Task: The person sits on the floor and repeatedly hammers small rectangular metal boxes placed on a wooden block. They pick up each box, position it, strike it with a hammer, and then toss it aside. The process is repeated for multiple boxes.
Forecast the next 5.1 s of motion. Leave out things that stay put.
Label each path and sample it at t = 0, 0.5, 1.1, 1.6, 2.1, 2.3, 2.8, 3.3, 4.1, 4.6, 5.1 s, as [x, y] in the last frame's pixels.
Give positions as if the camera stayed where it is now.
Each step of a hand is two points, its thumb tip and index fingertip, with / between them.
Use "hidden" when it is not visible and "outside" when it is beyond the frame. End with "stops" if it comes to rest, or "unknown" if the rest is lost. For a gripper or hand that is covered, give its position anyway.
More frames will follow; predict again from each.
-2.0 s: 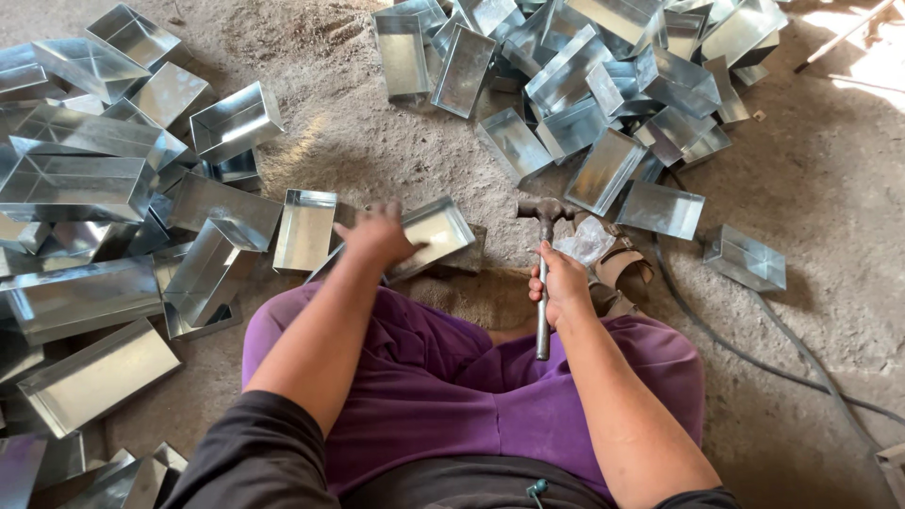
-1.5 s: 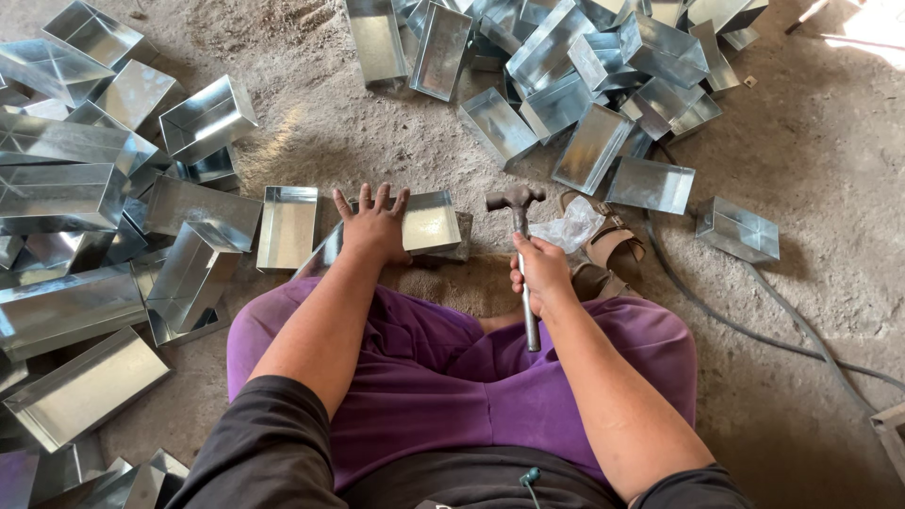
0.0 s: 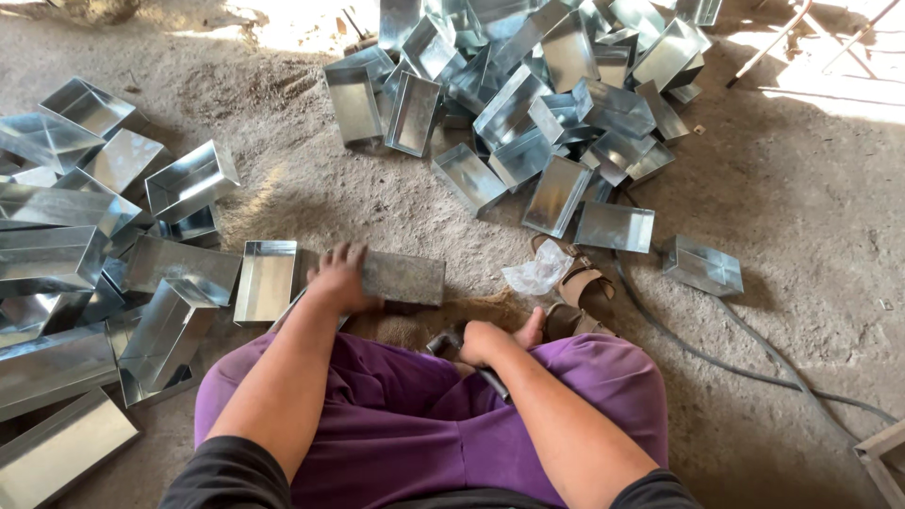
ball-peen hammer: [467, 358] [470, 355] [468, 355] [472, 355] [471, 353] [470, 354] [473, 359] [478, 351] [530, 229] [476, 246] [544, 210]
dark rectangular block: [399, 279] [399, 275] [394, 250] [405, 253] [402, 255] [401, 256] [413, 273] stops
shiny rectangular metal box: [294, 308] [294, 308] [294, 308] [294, 308] [294, 308] [294, 308] [294, 308] [326, 297] [371, 259] [374, 258] [421, 253]
left hand: [385, 306]/[363, 238] [408, 318]/[407, 248] [414, 283]/[371, 235] [410, 295]/[401, 232] [408, 296]/[403, 234] [407, 294]/[406, 233] [398, 283]/[371, 218] [311, 296]/[299, 281] [387, 252]/[393, 248] [390, 252]/[397, 246] [400, 251]/[394, 226]
right hand: [465, 355]/[470, 348] [462, 357]/[463, 346] [458, 357]/[462, 346] [457, 360]/[463, 347] [453, 360]/[458, 345] [453, 361]/[457, 345] [454, 359]/[457, 342] [471, 352]/[467, 340] [517, 260]/[537, 231] [475, 271]/[485, 253] [531, 247]/[542, 229]

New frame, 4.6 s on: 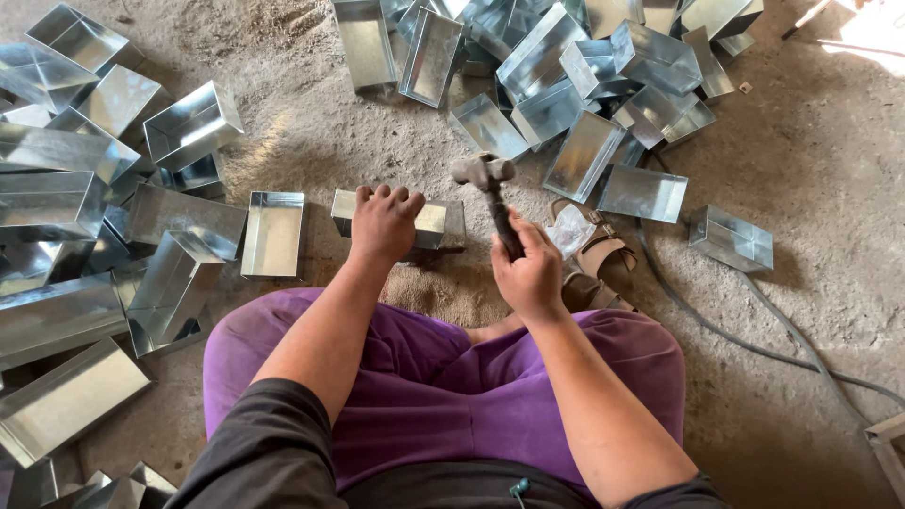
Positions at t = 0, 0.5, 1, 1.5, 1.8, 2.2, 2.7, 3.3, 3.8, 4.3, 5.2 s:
ball-peen hammer: [499, 212] [584, 177] [442, 200] [488, 185] [535, 189] [498, 219] [502, 200] [485, 245] [745, 209] [496, 213] [489, 222]
shiny rectangular metal box: [389, 219] [438, 217] [438, 216] [440, 211] [398, 217] [398, 229] [407, 222] [402, 217] [381, 244] [379, 245] [398, 219]
left hand: [405, 213]/[413, 207] [415, 213]/[410, 185] [422, 211]/[416, 191] [422, 206]/[417, 184] [415, 208]/[429, 198] [417, 206]/[417, 206] [419, 265]/[410, 183] [418, 260]/[404, 180] [394, 225]/[354, 205] [392, 227]/[354, 205] [410, 260]/[400, 181]
right hand: [496, 239]/[509, 220] [566, 218]/[579, 199] [452, 216]/[451, 192] [487, 230]/[499, 205] [526, 231]/[538, 215] [503, 246]/[513, 224] [500, 231]/[509, 218] [491, 258]/[495, 239] [671, 247]/[700, 229] [500, 252]/[510, 236] [496, 245]/[502, 229]

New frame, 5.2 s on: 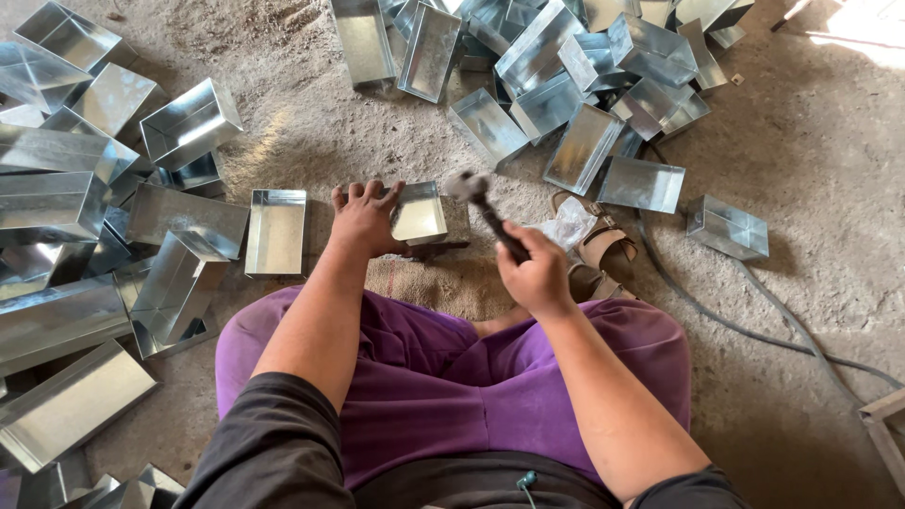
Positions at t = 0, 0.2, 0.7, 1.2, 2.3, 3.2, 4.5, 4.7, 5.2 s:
ball-peen hammer: [492, 219] [478, 236] [483, 237] [497, 228] [510, 231] [550, 187] [515, 129] [455, 182] [565, 183]
shiny rectangular metal box: [400, 215] [398, 213] [398, 219] [396, 213] [395, 215] [395, 205] [453, 212] [450, 207] [397, 209]
left hand: [409, 256]/[400, 177] [408, 256]/[400, 176] [407, 259]/[399, 181] [427, 226]/[391, 168] [389, 216]/[368, 203] [403, 196]/[412, 191] [426, 210]/[419, 191] [423, 205]/[417, 185] [403, 198]/[421, 191]
right hand: [498, 242]/[505, 226] [489, 256]/[488, 233] [491, 258]/[496, 236] [502, 253]/[510, 231] [504, 246]/[513, 230] [541, 228]/[553, 220] [510, 184]/[523, 169] [463, 205]/[473, 181] [552, 225]/[567, 206]

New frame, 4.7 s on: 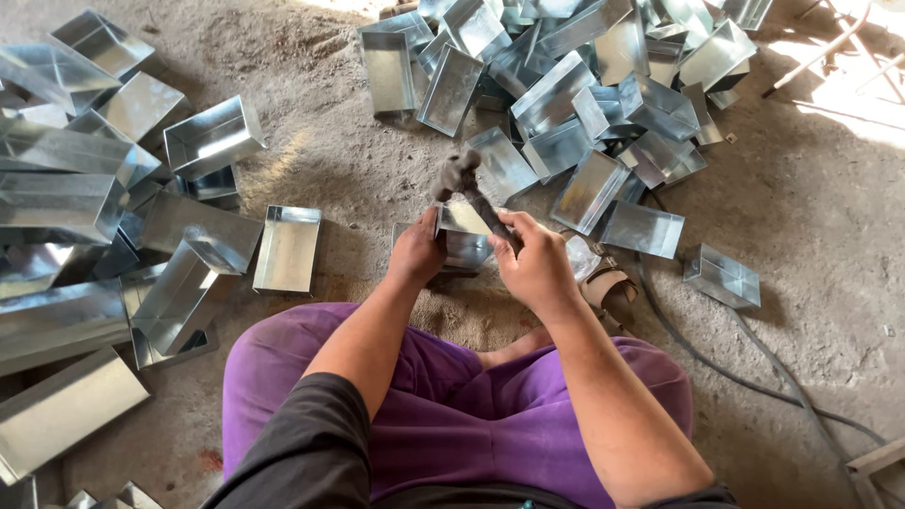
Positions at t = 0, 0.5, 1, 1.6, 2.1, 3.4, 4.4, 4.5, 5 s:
ball-peen hammer: [484, 209] [591, 218] [523, 237] [521, 232] [493, 243] [505, 247] [487, 246] [486, 248] [456, 270]
shiny rectangular metal box: [467, 232] [402, 230] [396, 225] [400, 241] [406, 239] [402, 241] [371, 249] [373, 248] [403, 222]
left hand: [440, 228]/[435, 208] [423, 220]/[440, 214] [430, 217]/[443, 212] [442, 256]/[426, 201] [426, 278]/[428, 202] [421, 267]/[397, 197] [404, 242]/[376, 216] [410, 253]/[379, 201] [436, 280]/[434, 180]
right hand: [490, 232]/[500, 209] [576, 257]/[592, 240] [520, 264]/[532, 249] [521, 259]/[531, 244] [497, 262]/[507, 242] [511, 269]/[519, 247] [488, 270]/[495, 253] [491, 272]/[495, 256] [461, 297]/[465, 267]

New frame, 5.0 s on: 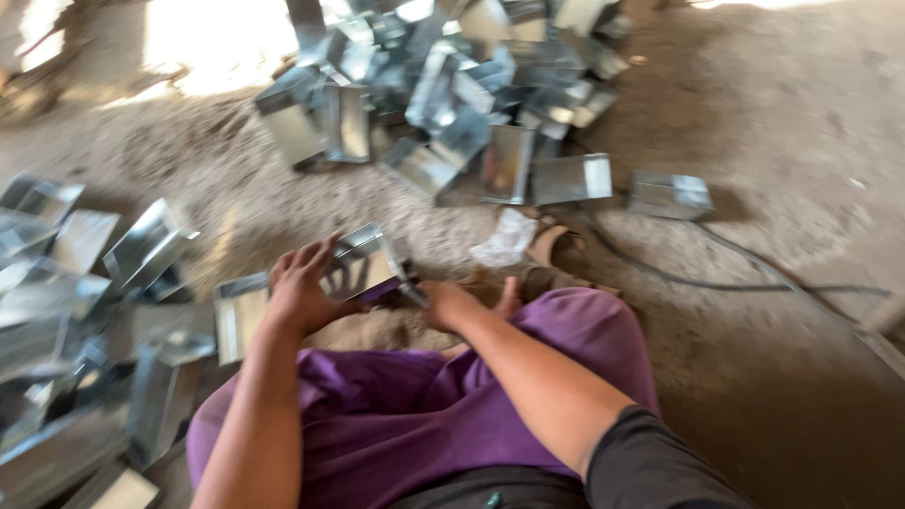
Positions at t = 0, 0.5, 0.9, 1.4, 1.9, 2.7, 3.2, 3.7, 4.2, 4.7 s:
ball-peen hammer: [414, 294] [447, 337] [438, 329] [435, 303] [453, 280] [449, 244] [435, 231] [430, 249] [442, 242] [425, 267]
shiny rectangular metal box: [356, 267] [549, 208] [589, 149] stops
shiny rectangular metal box: [165, 396] [165, 396] [165, 396] [165, 396] [149, 396] [327, 275] [319, 274] [326, 271] stops
left hand: [373, 315]/[340, 226] [549, 270]/[589, 165] [448, 258]/[430, 208] [268, 361]/[242, 351] [207, 395]/[166, 392] [348, 290]/[355, 282] [371, 298]/[334, 239] stops
right hand: [425, 317]/[423, 288] [404, 313]/[394, 284] [411, 319]/[414, 306] [424, 321]/[422, 280] [448, 304]/[443, 269] [449, 259]/[455, 246] [432, 250]/[436, 229] [428, 260]/[432, 239] [435, 256]/[441, 236] [434, 277]/[432, 259]

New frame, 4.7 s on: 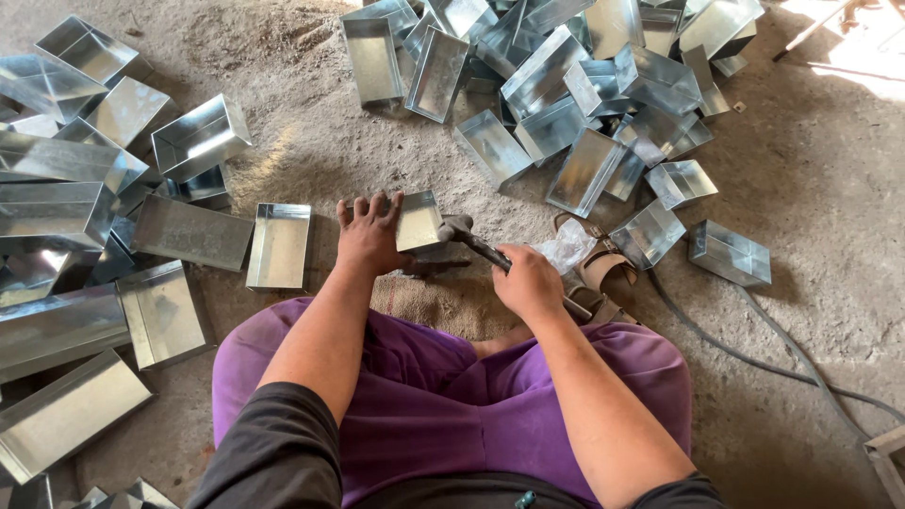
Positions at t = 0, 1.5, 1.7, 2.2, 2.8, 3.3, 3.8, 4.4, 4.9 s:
ball-peen hammer: [488, 252] [527, 228] [579, 193] [501, 225] [517, 218] [501, 238] [570, 154] [555, 199] [507, 231]
shiny rectangular metal box: [399, 223] [412, 232] [403, 226] [400, 227] [402, 224] [416, 231] [444, 230] [405, 232] [403, 239]
left hand: [412, 265]/[399, 189] [410, 218]/[425, 209] [401, 223]/[417, 206] [406, 217]/[414, 214] [407, 221]/[417, 212] [413, 208]/[415, 204] [422, 221]/[417, 201] [414, 225]/[429, 214] [410, 220]/[417, 211]
right hand: [494, 265]/[496, 245] [527, 245]/[536, 231] [575, 222]/[590, 197] [505, 239]/[516, 220] [516, 242]/[521, 228] [509, 250]/[527, 234] [552, 202]/[554, 181] [551, 227]/[560, 212] [512, 250]/[522, 237]

